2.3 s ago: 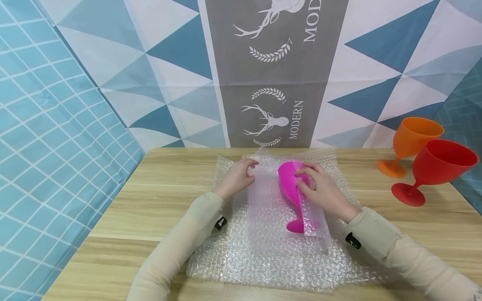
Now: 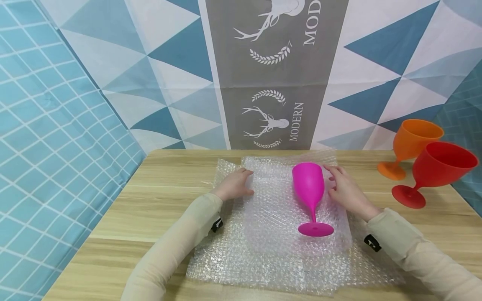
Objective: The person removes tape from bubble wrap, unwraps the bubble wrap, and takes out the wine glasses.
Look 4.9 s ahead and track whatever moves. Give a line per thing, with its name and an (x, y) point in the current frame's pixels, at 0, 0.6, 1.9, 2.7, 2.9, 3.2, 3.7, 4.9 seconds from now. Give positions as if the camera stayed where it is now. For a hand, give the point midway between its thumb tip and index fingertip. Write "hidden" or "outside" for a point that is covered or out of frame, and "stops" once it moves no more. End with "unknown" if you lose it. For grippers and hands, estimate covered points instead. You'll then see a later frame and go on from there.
pink plastic wine glass: (310, 195) (302, 194) (290, 194) (290, 194) (290, 194) (290, 194) (289, 194) (295, 194)
right hand: (326, 177) (335, 178) (338, 188) (324, 160) (311, 160) (298, 165) (284, 168) (288, 168)

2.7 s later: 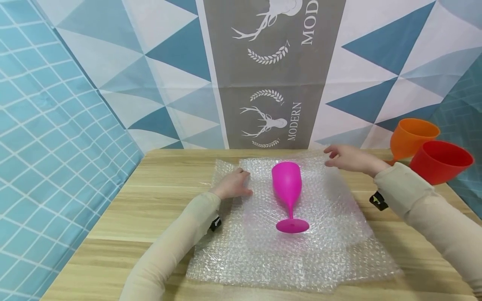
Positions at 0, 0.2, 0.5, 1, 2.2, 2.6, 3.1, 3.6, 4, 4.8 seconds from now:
pink plastic wine glass: (288, 193) (288, 193) (288, 193) (288, 193) (293, 193) (301, 188) (318, 180) (339, 171) (357, 162) (377, 155)
right hand: (322, 159) (309, 159) (296, 164) (282, 167) (287, 168) (297, 163) (320, 153) (345, 150) (368, 140) (386, 139)

